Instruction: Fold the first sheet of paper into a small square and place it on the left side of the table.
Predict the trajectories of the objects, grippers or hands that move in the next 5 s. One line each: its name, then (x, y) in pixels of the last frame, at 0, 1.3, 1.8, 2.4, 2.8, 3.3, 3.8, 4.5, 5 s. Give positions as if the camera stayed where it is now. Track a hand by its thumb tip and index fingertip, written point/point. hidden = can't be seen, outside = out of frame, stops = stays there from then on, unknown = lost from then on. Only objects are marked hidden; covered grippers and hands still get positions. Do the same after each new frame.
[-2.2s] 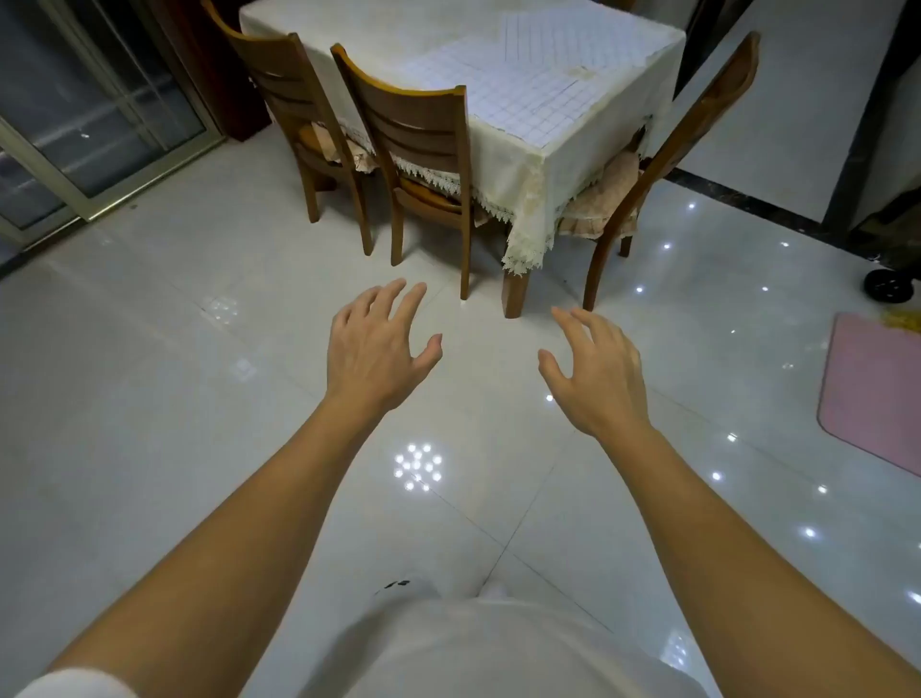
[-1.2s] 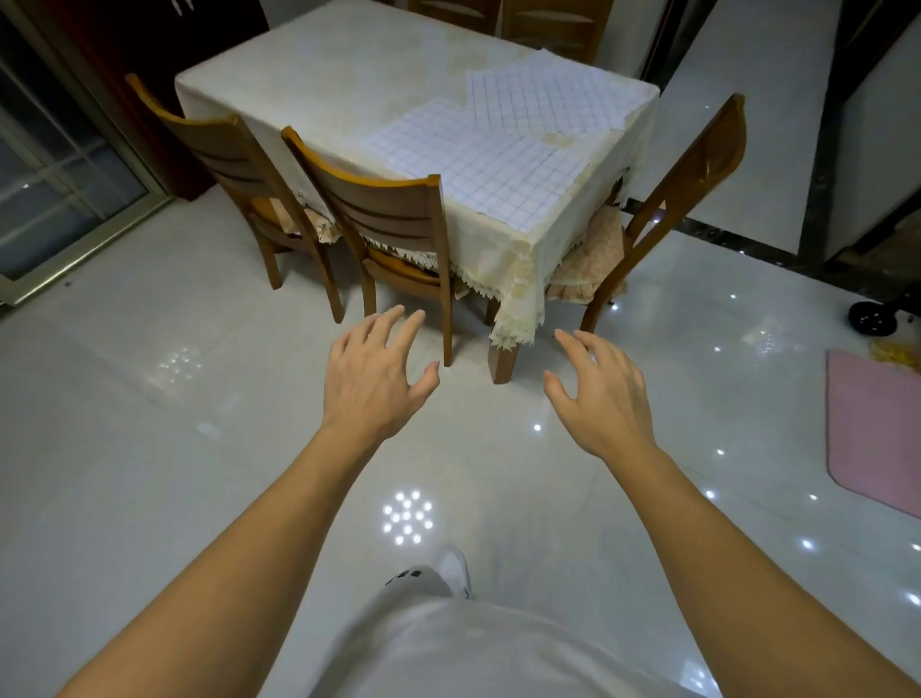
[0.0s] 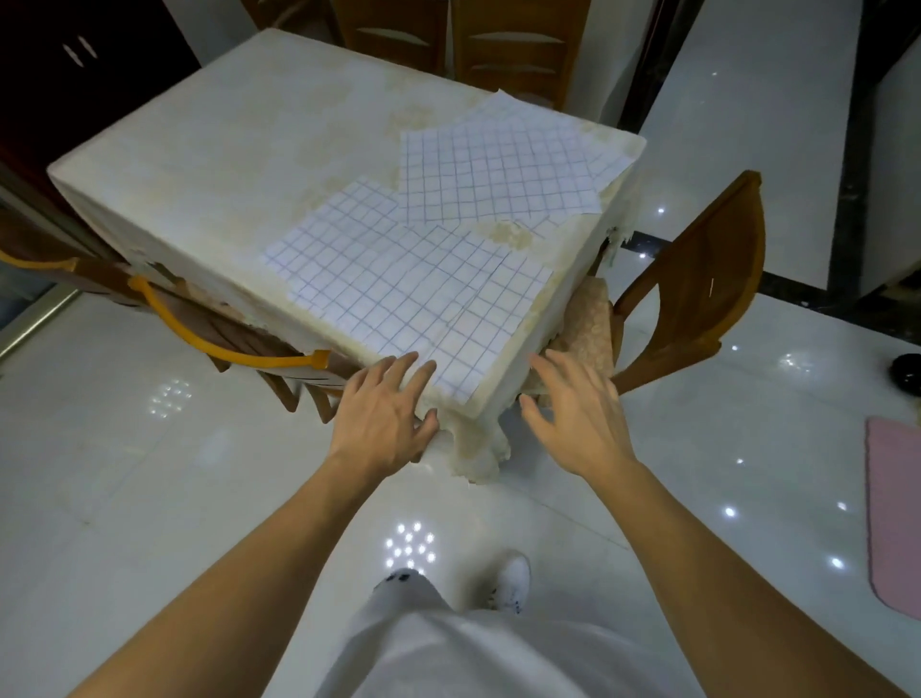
white grid-patterned sheet: (386, 265) (386, 265) (386, 265) (385, 267) (392, 275) (432, 293) (454, 310) (432, 305) (430, 299)
left hand: (438, 408)/(426, 359) (420, 296)/(407, 293) (449, 320)/(420, 309) (445, 330)/(428, 320) (440, 349)/(431, 327) (463, 397)/(459, 363) (457, 353)/(455, 353) (369, 278)/(369, 281) (354, 267)/(343, 265)
right hand: (529, 402)/(537, 362) (476, 280)/(475, 257) (483, 307)/(458, 283) (472, 302)/(454, 292) (500, 278)/(470, 284) (559, 326)/(513, 314) (566, 316)/(521, 296) (432, 237)/(425, 246) (432, 241)/(416, 234)

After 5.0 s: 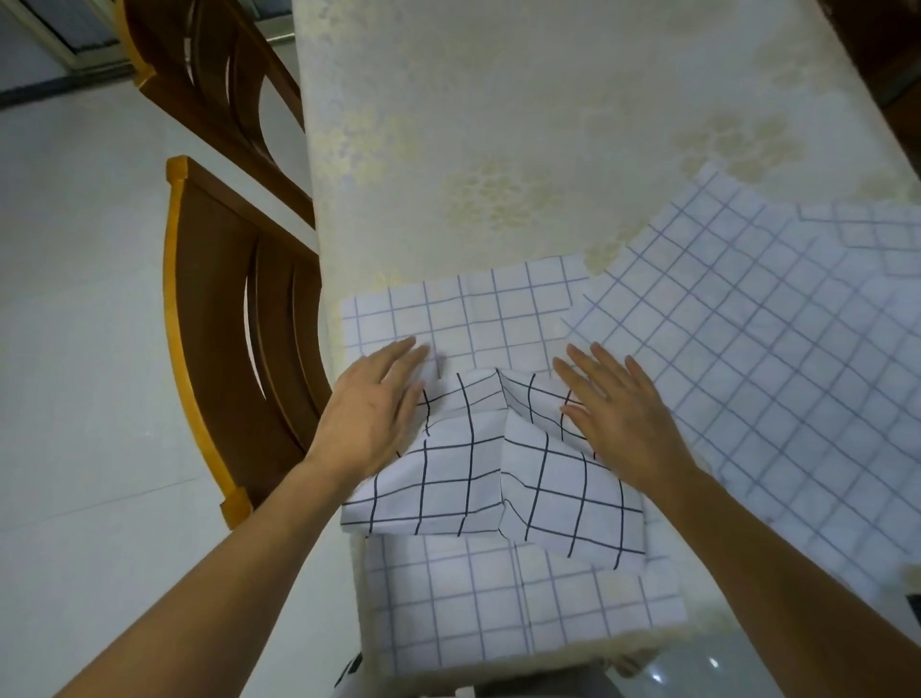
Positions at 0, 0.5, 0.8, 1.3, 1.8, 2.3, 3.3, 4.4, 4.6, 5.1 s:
white grid-patterned sheet: (499, 461) (494, 454) (487, 459) (490, 475) (489, 471) (493, 486) (485, 552) (486, 596) (488, 588) (487, 603)
left hand: (418, 383)/(420, 348) (433, 504)/(431, 433) (416, 498)/(428, 473) (393, 525)/(410, 483) (414, 580)/(421, 522) (400, 585)/(402, 578) outside/(401, 673) (459, 610)/(450, 532) (456, 546)/(449, 483) (461, 591)/(445, 512)
right hand: (570, 408)/(565, 366) (555, 503)/(571, 428) (551, 507)/(550, 461) (589, 517)/(584, 485) (544, 575)/(542, 528) (563, 579)/(554, 568) (546, 668)/(530, 644) (538, 602)/(565, 526) (528, 555)/(533, 494) (519, 577)/(541, 501)

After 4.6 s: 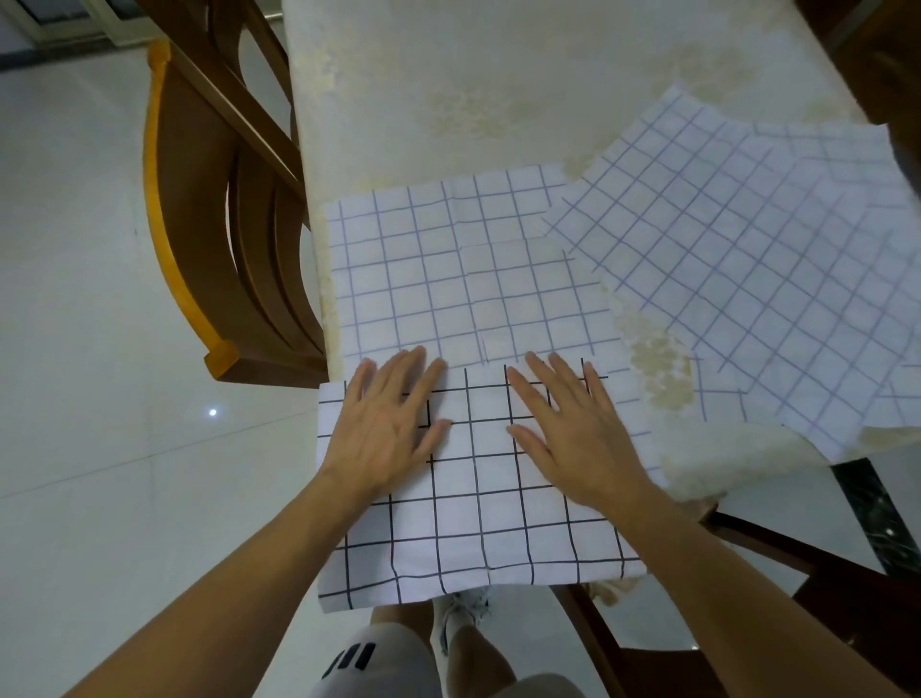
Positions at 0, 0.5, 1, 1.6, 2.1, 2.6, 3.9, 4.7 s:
white grid-patterned sheet: (475, 479) (473, 485) (479, 507) (479, 503) (485, 503) (487, 398) (476, 332) (471, 333)
left hand: (443, 419)/(435, 366) (449, 460)/(432, 392) (454, 480)/(442, 411) (443, 461)/(435, 415) (453, 447)/(452, 407) (432, 335)/(424, 323) (440, 406)/(453, 374) (400, 406)/(415, 378)
right hand: (514, 425)/(517, 372) (506, 448)/(526, 378) (517, 466)/(523, 402) (503, 444)/(503, 397) (510, 430)/(511, 411) (528, 323)/(538, 322) (498, 421)/(490, 366) (550, 414)/(534, 381)

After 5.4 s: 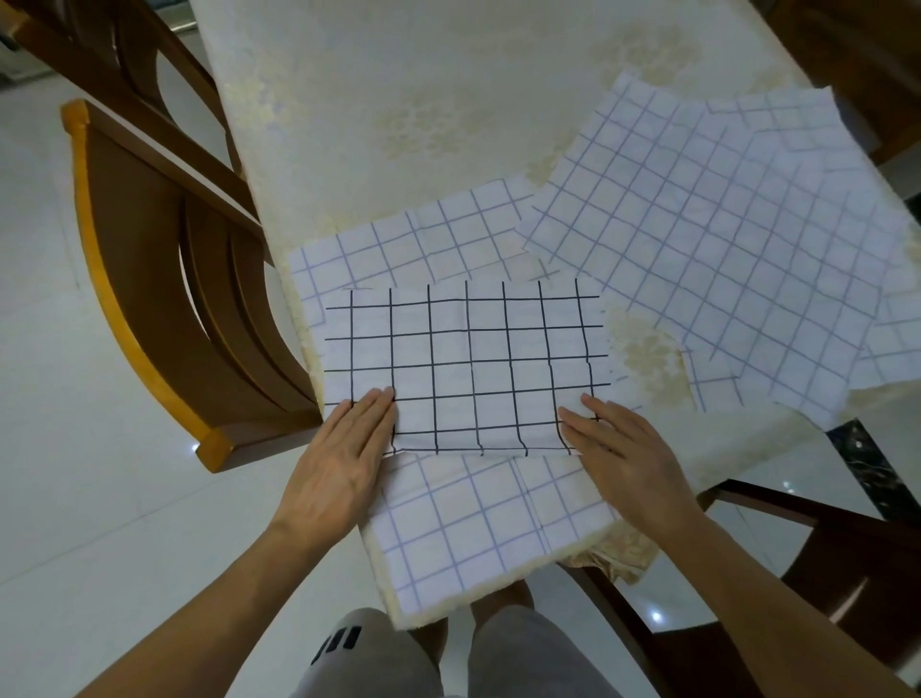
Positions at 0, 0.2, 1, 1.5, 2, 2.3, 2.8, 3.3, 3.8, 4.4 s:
white grid-patterned sheet: (471, 368) (473, 365) (475, 386) (474, 389) (478, 392) (482, 391) (502, 394) (498, 415) (508, 405) (530, 412)
left hand: (385, 447)/(388, 404) (374, 445)/(387, 409) (448, 409)/(442, 351) (469, 433)/(456, 367) (456, 388)/(442, 326) (429, 373)/(414, 313) (492, 358)/(501, 297) (604, 379)/(626, 377) (607, 384)/(632, 382) (621, 326)/(621, 325)
right hand: (583, 441)/(567, 425) (594, 427)/(585, 416) (510, 397)/(530, 340) (472, 415)/(492, 357) (489, 379)/(515, 322) (529, 372)/(559, 317) (591, 365)/(615, 321) (611, 433)/(634, 427) (618, 401)/(630, 404) (669, 361)/(683, 351)

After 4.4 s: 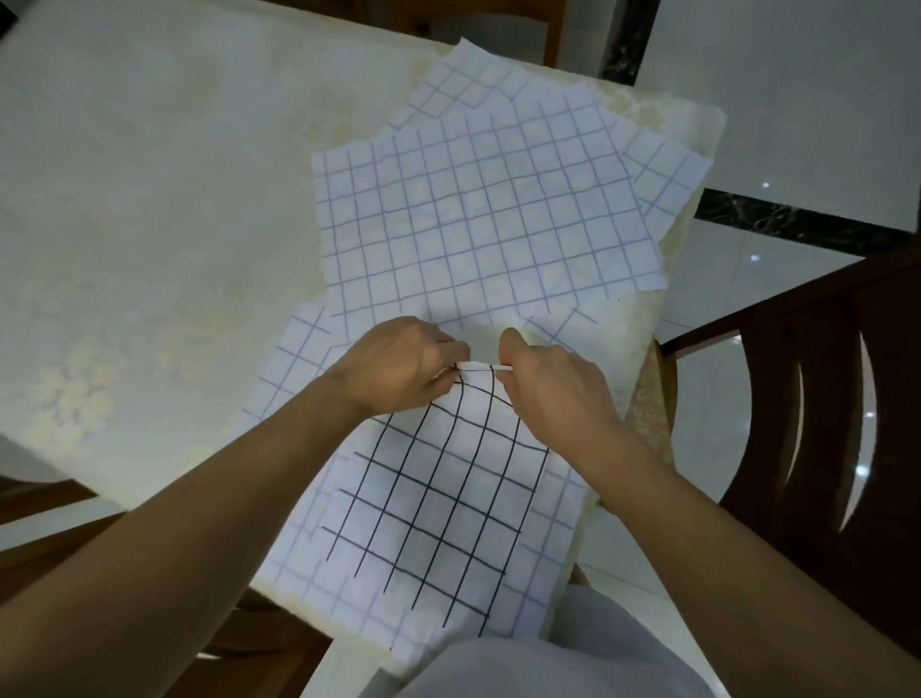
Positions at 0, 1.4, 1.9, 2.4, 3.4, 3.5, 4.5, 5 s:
white grid-patterned sheet: (439, 496) (416, 534) (429, 523) (421, 537) (406, 538) (416, 530) (415, 538) (361, 521)
left hand: (449, 370)/(449, 367) (337, 592)/(369, 543) (423, 503)/(429, 448) (420, 541)/(412, 474) (335, 511)/(294, 474) (340, 528)/(301, 492) (345, 519)/(325, 490) (302, 519)/(298, 486)
right hand: (501, 365)/(506, 346) (413, 632)/(423, 577) (431, 523)/(463, 469) (422, 573)/(473, 505) (409, 459)/(387, 429) (401, 464)/(370, 441) (355, 492)/(339, 469) (298, 473)/(301, 462)

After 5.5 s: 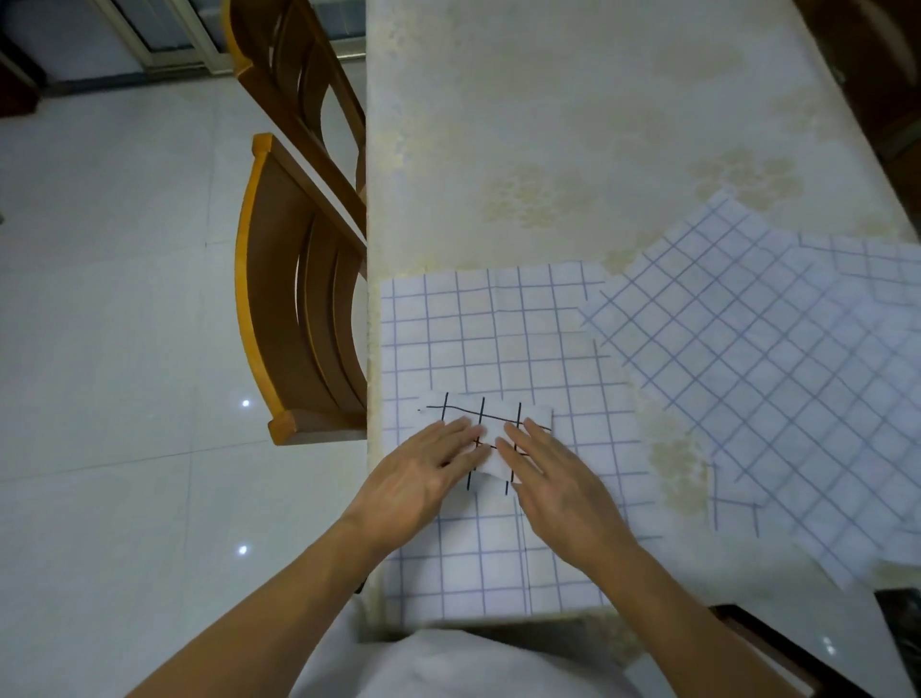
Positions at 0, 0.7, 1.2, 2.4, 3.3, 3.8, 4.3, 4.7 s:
white grid-patterned sheet: (486, 439) (490, 455) (482, 454) (476, 453) (478, 456) (478, 450) (445, 452) (374, 494)
left hand: (429, 480)/(484, 441) (478, 454)/(493, 410) (482, 462)/(485, 407) (453, 453)/(441, 396) (423, 432)/(410, 440) (425, 425)/(416, 441) (383, 433)/(382, 447) (297, 469)/(312, 481)
right hand: (522, 491)/(507, 444) (510, 511)/(504, 479) (459, 447)/(488, 400) (489, 459)/(540, 415) (530, 456)/(541, 478) (529, 454)/(540, 483) (532, 439)/(540, 489) (467, 471)/(469, 529)

